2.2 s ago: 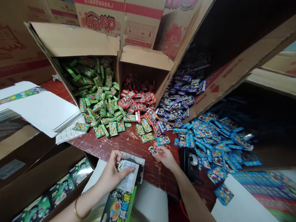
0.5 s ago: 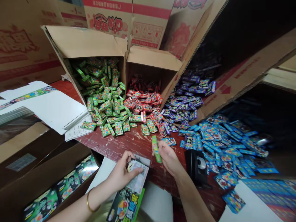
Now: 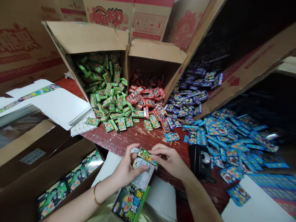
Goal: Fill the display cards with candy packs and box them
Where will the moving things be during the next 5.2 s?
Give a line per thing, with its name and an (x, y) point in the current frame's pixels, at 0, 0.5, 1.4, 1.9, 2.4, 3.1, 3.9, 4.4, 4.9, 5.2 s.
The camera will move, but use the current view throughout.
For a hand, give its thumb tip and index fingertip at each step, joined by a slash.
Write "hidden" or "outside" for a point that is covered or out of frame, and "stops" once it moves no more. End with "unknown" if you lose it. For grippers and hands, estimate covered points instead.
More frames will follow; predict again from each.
green and black display card pouch: (133, 192) (131, 192) (131, 190) (129, 193) (133, 195) (128, 189) (128, 188) (129, 190) stops
left hand: (147, 166)/(139, 149) (144, 166)/(138, 157) (140, 165)/(132, 151) (139, 163)/(137, 158) (144, 165)/(144, 163) (135, 154)/(133, 155) (135, 154)/(133, 155) (142, 166)/(135, 155) stops
right hand: (152, 158)/(148, 154) (149, 168)/(156, 165) (149, 166)/(154, 162) (144, 167)/(142, 161) (150, 165)/(148, 166) (146, 152)/(147, 152) (142, 148)/(148, 134) (139, 153)/(143, 134) (142, 152)/(147, 135) (139, 155)/(143, 138)

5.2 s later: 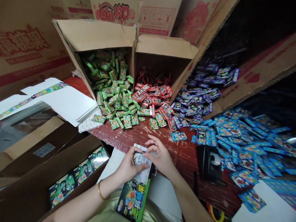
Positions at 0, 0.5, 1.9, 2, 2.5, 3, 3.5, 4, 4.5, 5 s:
green and black display card pouch: (135, 188) (143, 179) (141, 190) (141, 191) (142, 191) stops
left hand: (148, 165)/(141, 153) (143, 179)/(143, 172) (143, 160)/(139, 157) (143, 160)/(140, 154) (150, 158)/(149, 159) (150, 156)/(149, 158) (152, 158)/(152, 159) (156, 167)/(153, 163) (155, 164)/(152, 163) (154, 167)/(148, 160)
right hand: (145, 154)/(148, 136) (158, 148)/(162, 137) (158, 167)/(173, 158) (160, 166)/(176, 156) (160, 163)/(165, 150) (160, 166)/(165, 156) (164, 166)/(164, 156) (163, 164)/(167, 155) (162, 163)/(165, 154) (160, 159)/(161, 162)

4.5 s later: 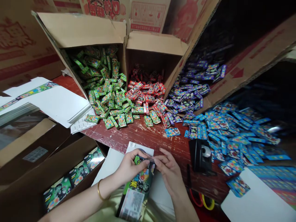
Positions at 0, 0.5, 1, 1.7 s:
left hand: (149, 161)/(147, 159) (148, 164)/(143, 157) (150, 166)/(143, 156) (152, 167)/(141, 154)
right hand: (156, 159)/(160, 150) (154, 156)/(155, 158) (146, 156)/(148, 157) (149, 154)/(147, 150)

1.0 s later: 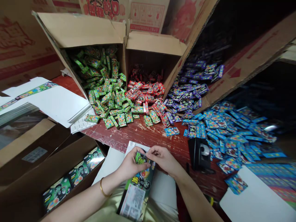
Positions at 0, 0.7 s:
right hand: (146, 154)/(148, 156) (149, 153)/(147, 148)

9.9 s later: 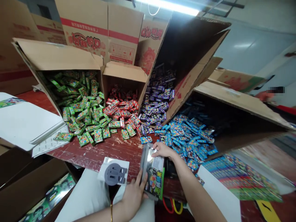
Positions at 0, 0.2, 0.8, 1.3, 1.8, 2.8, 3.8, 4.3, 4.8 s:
stack of display card pouches: (152, 173) (148, 168) (151, 163) stops
green and black display card pouch: (155, 171) (157, 171) (135, 217) (144, 219) (130, 208) (118, 176) (103, 192) (106, 192) (110, 186)
blue candy pack: (146, 140) (146, 140) (146, 140) (146, 140) (146, 140) (146, 140) (138, 156) (136, 175) (130, 160)
left hand: (142, 196)/(146, 173) (146, 193)/(149, 169) (140, 198)/(145, 192) (120, 210)/(115, 216) (133, 176)/(132, 183) (113, 159)/(114, 160) (120, 161)/(121, 171) (123, 166)/(117, 178) (123, 155)/(125, 165)
right hand: (152, 156)/(154, 151) (161, 157)/(165, 157) (153, 191)/(156, 184) (161, 198)/(158, 200) (147, 176)/(147, 178) (140, 158)/(141, 152) (142, 171)/(148, 147) (146, 187)/(139, 161) (134, 169)/(131, 163)

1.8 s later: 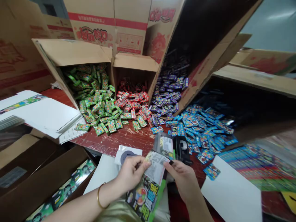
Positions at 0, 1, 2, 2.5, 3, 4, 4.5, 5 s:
green and black display card pouch: (148, 187) (135, 161) (123, 172) (126, 172) (129, 167) (128, 168) (124, 174) (124, 183)
blue candy pack: (157, 129) (157, 129) (155, 146) (154, 162) (148, 149) (131, 157) (129, 152) (133, 155)
purple candy pack: hidden hidden hidden hidden hidden hidden (155, 119) (144, 145)
left hand: (149, 161)/(148, 167) (129, 145)/(129, 147) (136, 147)/(138, 156) (139, 151)/(134, 162) (140, 141)/(140, 151) (130, 155)/(125, 154) (127, 153)/(125, 150) (129, 156)/(128, 154)
right hand: (163, 161)/(162, 164) (153, 146)/(154, 141) (157, 157)/(162, 135) (162, 171)/(154, 147) (150, 154)/(147, 149) (141, 138)/(144, 140) (153, 123)/(155, 123) (146, 153)/(144, 142)

